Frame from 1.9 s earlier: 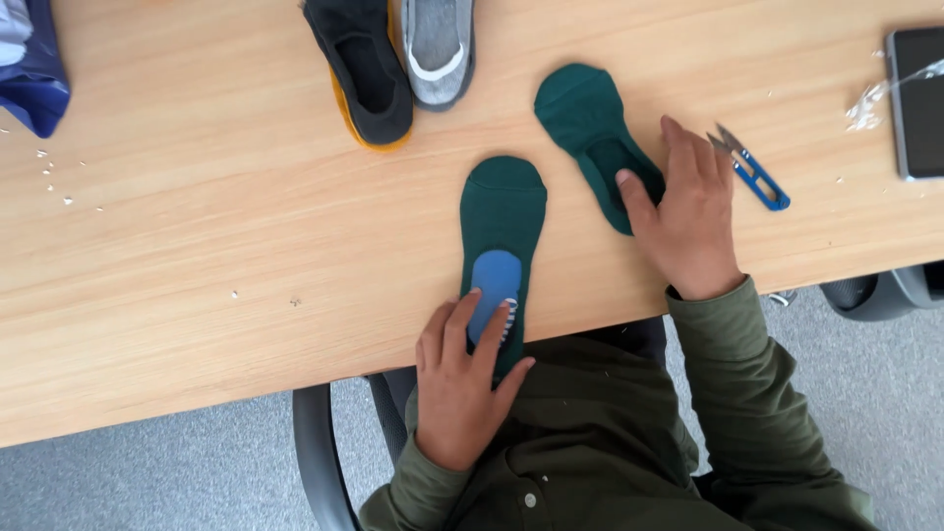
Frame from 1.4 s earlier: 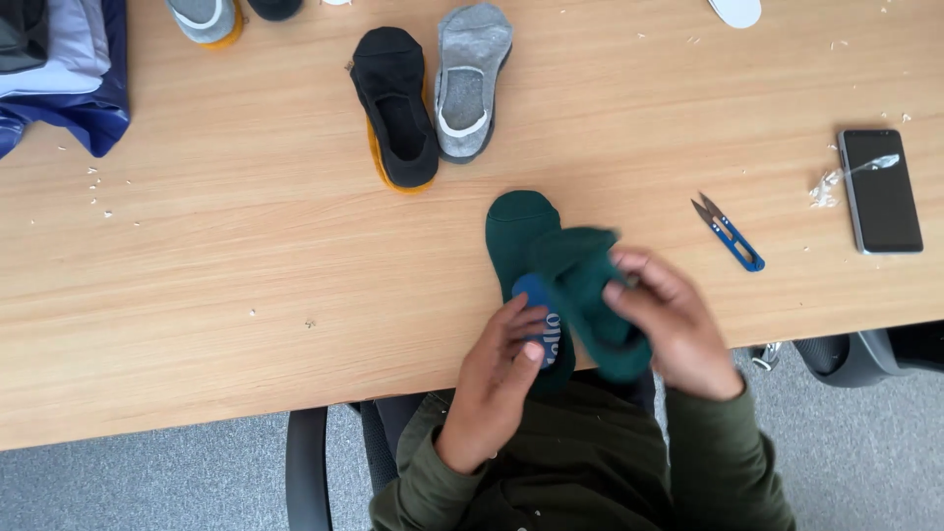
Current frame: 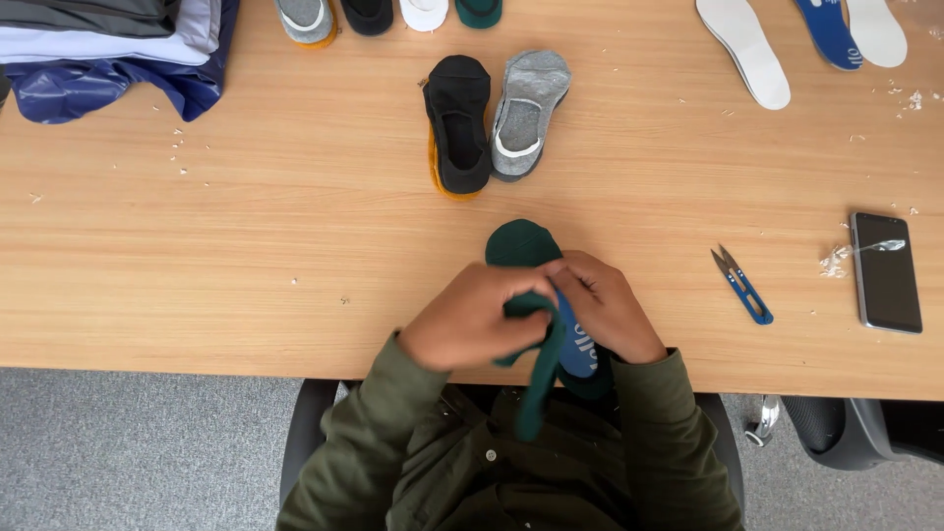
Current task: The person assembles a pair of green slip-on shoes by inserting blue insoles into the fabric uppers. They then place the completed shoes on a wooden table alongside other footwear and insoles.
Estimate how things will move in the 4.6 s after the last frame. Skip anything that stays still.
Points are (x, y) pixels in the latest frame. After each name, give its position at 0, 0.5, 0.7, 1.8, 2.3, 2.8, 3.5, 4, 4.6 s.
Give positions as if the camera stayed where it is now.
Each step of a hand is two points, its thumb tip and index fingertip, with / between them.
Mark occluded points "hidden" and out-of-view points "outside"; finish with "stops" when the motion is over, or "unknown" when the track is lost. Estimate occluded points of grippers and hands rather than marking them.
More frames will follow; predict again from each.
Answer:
green sock with blue insole: (561, 307) (549, 312) (549, 324) (593, 332) (624, 335) (532, 352) (538, 354) (541, 338) (543, 328)
green no-show sock: (540, 336) (576, 295) (626, 287) (532, 280) (496, 302) (485, 271) (499, 277) (504, 269) (517, 270)
left hand: (545, 315)/(563, 308) (513, 262)/(500, 224) (513, 276)/(513, 232) (535, 249)/(544, 242) (486, 281)/(414, 224) (482, 286)/(480, 283) (495, 299)/(500, 298) (484, 281)/(486, 278) (506, 310)/(516, 301)
right hand: (557, 264)/(533, 271) (591, 296)/(575, 291) (643, 299)/(631, 266) (578, 270)/(590, 256) (646, 298)/(649, 263) (501, 377)/(521, 299) (520, 385)/(508, 326) (519, 359)/(525, 299) (515, 340)/(540, 282)

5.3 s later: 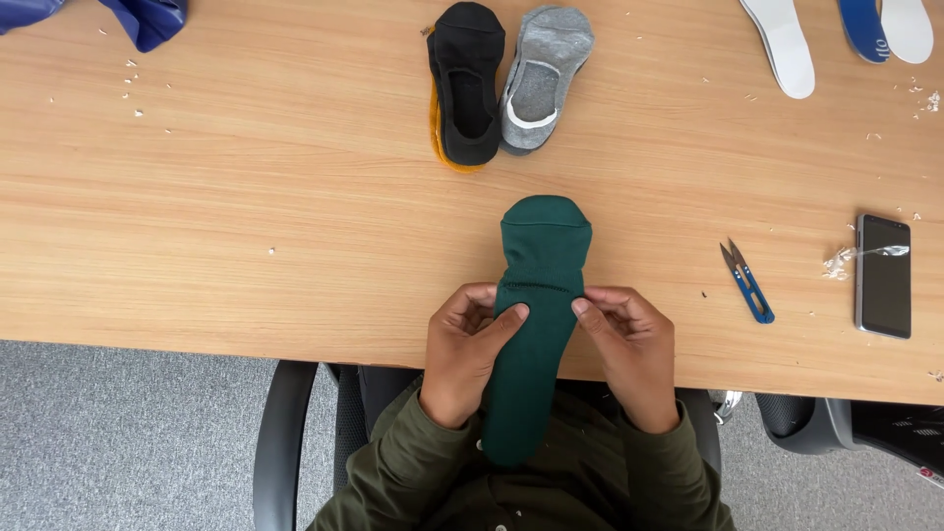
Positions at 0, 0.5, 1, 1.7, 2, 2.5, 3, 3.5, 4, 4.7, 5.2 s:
green sock with blue insole: (528, 366) (544, 392) (541, 390) (525, 435) (529, 451) (538, 456) (531, 461) (531, 462) (527, 465) (545, 464) (526, 465)
green no-show sock: (543, 268) (534, 282) (546, 287) (525, 337) (534, 356) (553, 358) (542, 370) (530, 382) (526, 402) (555, 412) (532, 415)
left hand: (530, 309)/(517, 292) (506, 318)/(498, 298) (488, 299)/(491, 295) (496, 373)/(489, 341) (507, 384)/(494, 368) (518, 398)/(521, 375) (501, 416)/(507, 418) (530, 423)/(527, 370) (516, 424)/(517, 386) (519, 444)/(541, 450) (530, 391)/(547, 344)
right hand: (578, 304)/(586, 289) (561, 334)/(574, 295) (563, 330)/(564, 331) (577, 366)/(575, 360) (587, 395)/(584, 398) (582, 395)/(594, 375) (584, 398)/(586, 399) (584, 400)/(589, 400) (562, 457)/(567, 460) (589, 396)/(568, 380) (560, 400)/(535, 379)

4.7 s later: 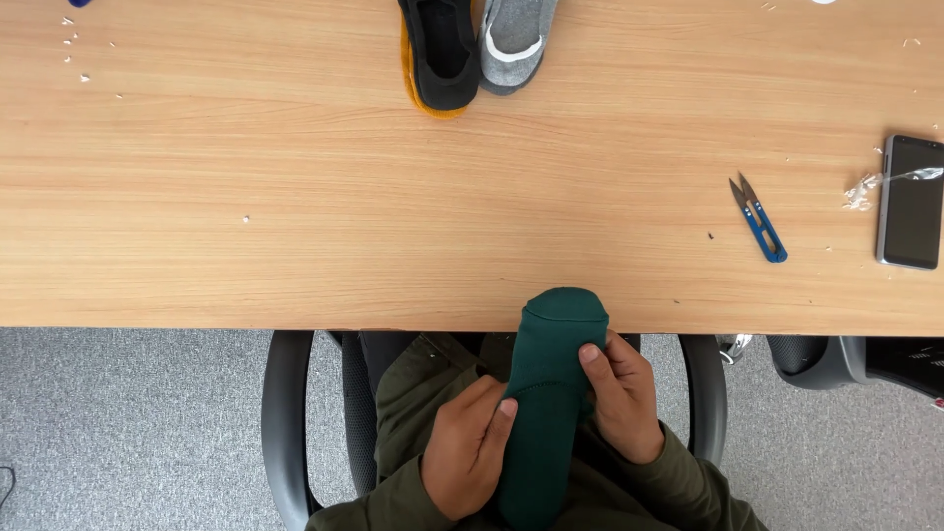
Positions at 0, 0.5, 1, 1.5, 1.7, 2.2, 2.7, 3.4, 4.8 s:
green sock with blue insole: (543, 420) (521, 424) (523, 361) (517, 286) (505, 259) (489, 225) (496, 228) (495, 226) (485, 237)
green no-show sock: (552, 369) (525, 374) (511, 316) (507, 249) (497, 227) (477, 201) (486, 204) (489, 208) (470, 221)
left hand: (514, 403)/(538, 407) (518, 351)/(537, 300) (492, 274)/(506, 250) (475, 188)/(479, 173) (462, 166)/(469, 153) (433, 129)/(439, 123) (441, 119)/(452, 141) (452, 132)/(421, 110) (497, 306)/(510, 296)
right hand: (588, 350)/(567, 335) (556, 356)/(531, 336) (567, 345)/(567, 335) (568, 307)/(572, 279) (562, 294)/(569, 281) (567, 307)/(567, 309) (552, 335)/(557, 318) (544, 324)/(546, 317) (540, 316)/(525, 314)

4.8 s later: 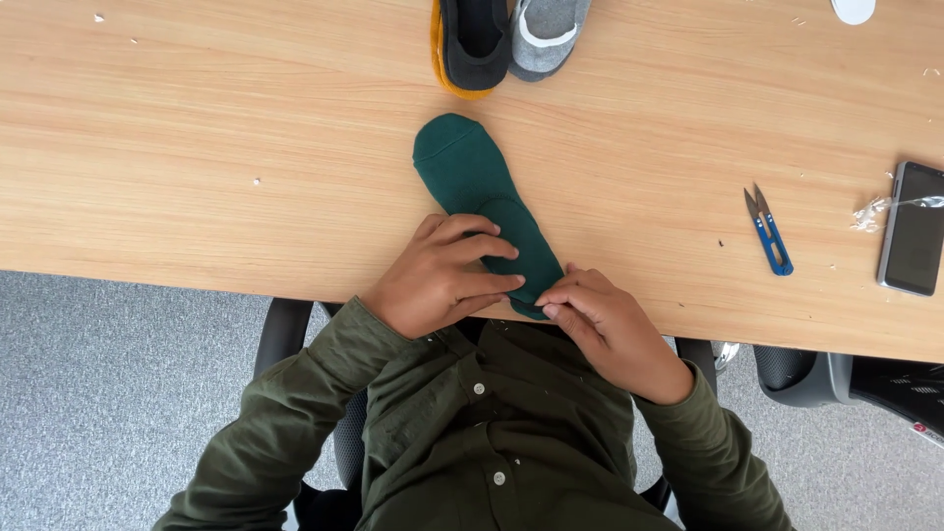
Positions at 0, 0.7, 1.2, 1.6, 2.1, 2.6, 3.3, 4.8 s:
green sock with blue insole: (501, 224) (501, 225) (504, 237) (496, 249) (499, 252) (495, 252) (495, 258) (522, 270)
green no-show sock: (488, 207) (490, 213) (485, 218) (474, 228) (478, 234) (474, 235) (473, 242) (496, 262)
left hand: (507, 295)/(521, 286) (517, 314)/(516, 319) (520, 298)/(498, 301) (527, 275)/(544, 268) (540, 283)/(555, 268) (553, 306)/(553, 269) (554, 301)/(556, 266) (534, 237)/(531, 228)
right hand: (550, 309)/(535, 306) (535, 318)/(536, 327) (531, 328)/(532, 331) (551, 347)/(554, 339) (571, 326)/(569, 327) (567, 322)/(567, 308) (578, 283)/(576, 279) (579, 277)/(562, 250)

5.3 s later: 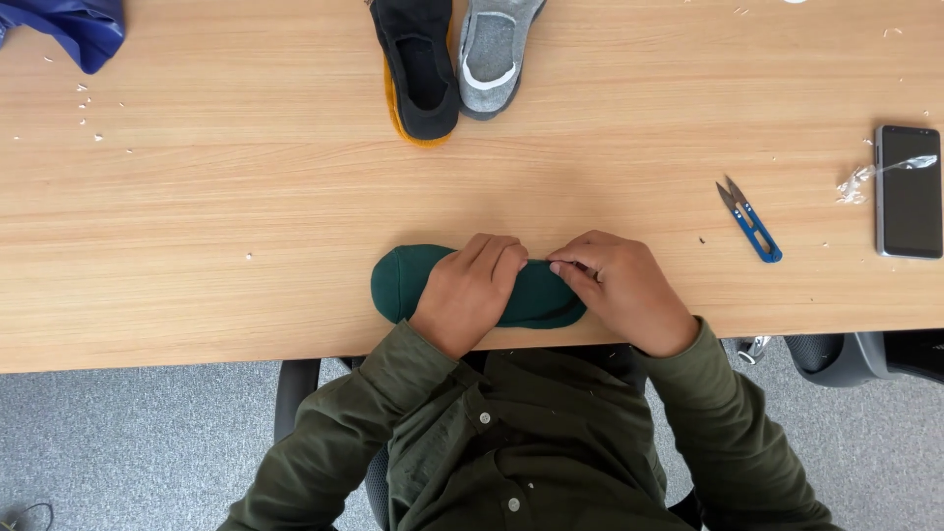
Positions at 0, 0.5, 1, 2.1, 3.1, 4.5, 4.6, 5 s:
green sock with blue insole: (504, 294) (501, 294) (500, 286) (517, 264) (552, 272) (604, 134) (645, 23) outside
green no-show sock: (479, 291) (476, 291) (478, 284) (505, 253) (555, 255) (603, 119) (646, 5) outside
left hand: (521, 262)/(517, 254) (531, 258)/(533, 256) (535, 314)/(536, 272) (422, 292)/(398, 267) (533, 289)/(501, 322) (508, 238)/(495, 214) (489, 244)/(491, 226) (488, 252)/(498, 246)
right hand: (560, 264)/(548, 260) (561, 258)/(558, 255) (585, 305)/(569, 263) (574, 287)/(571, 289) (573, 267)/(551, 230) (618, 174)/(615, 138) (656, 54)/(650, 25) outside

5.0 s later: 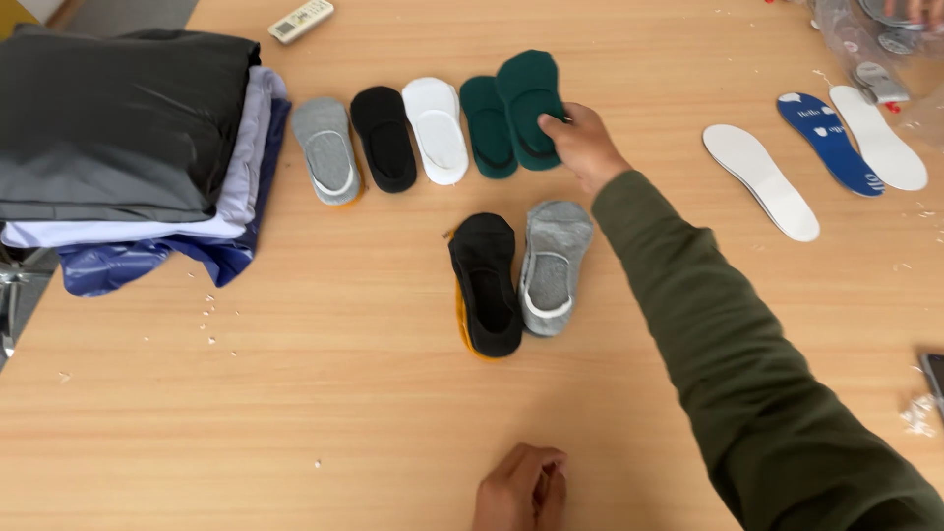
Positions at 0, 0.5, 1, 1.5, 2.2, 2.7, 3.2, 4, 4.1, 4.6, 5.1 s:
green sock with blue insole: (533, 114) (480, 124) (489, 125) (499, 151) (499, 151) (499, 151) (499, 151) (499, 151) (499, 151) hidden hidden
green no-show sock: (531, 108) (478, 118) (487, 119) (501, 153) (501, 153) (501, 153) (501, 153) (501, 153) (501, 153) hidden hidden
pair of light gray socks: (553, 265) (553, 265) (553, 265) (553, 265) (594, 274) (573, 476) (575, 479) (570, 481) (571, 481) (573, 475) (575, 474)
left hand: (555, 472)/(565, 467) (552, 466)/(564, 470) (556, 470)/(567, 470) (562, 467)/(569, 460) (572, 483)/(580, 477) (509, 472)/(480, 409) (524, 484)/(523, 441) (502, 472)/(492, 447) (558, 494)/(569, 484) (580, 481)/(584, 460) (568, 468)/(575, 465)
right hand: (542, 113)/(534, 118) (458, 176)/(482, 146) (490, 166)/(511, 152) (553, 259)/(587, 238) (619, 288)/(610, 288) (627, 471)/(601, 462) (644, 463)/(648, 448) (649, 454)/(649, 450) (626, 483)/(625, 479) (597, 459)/(589, 454) (790, 451)/(808, 430)

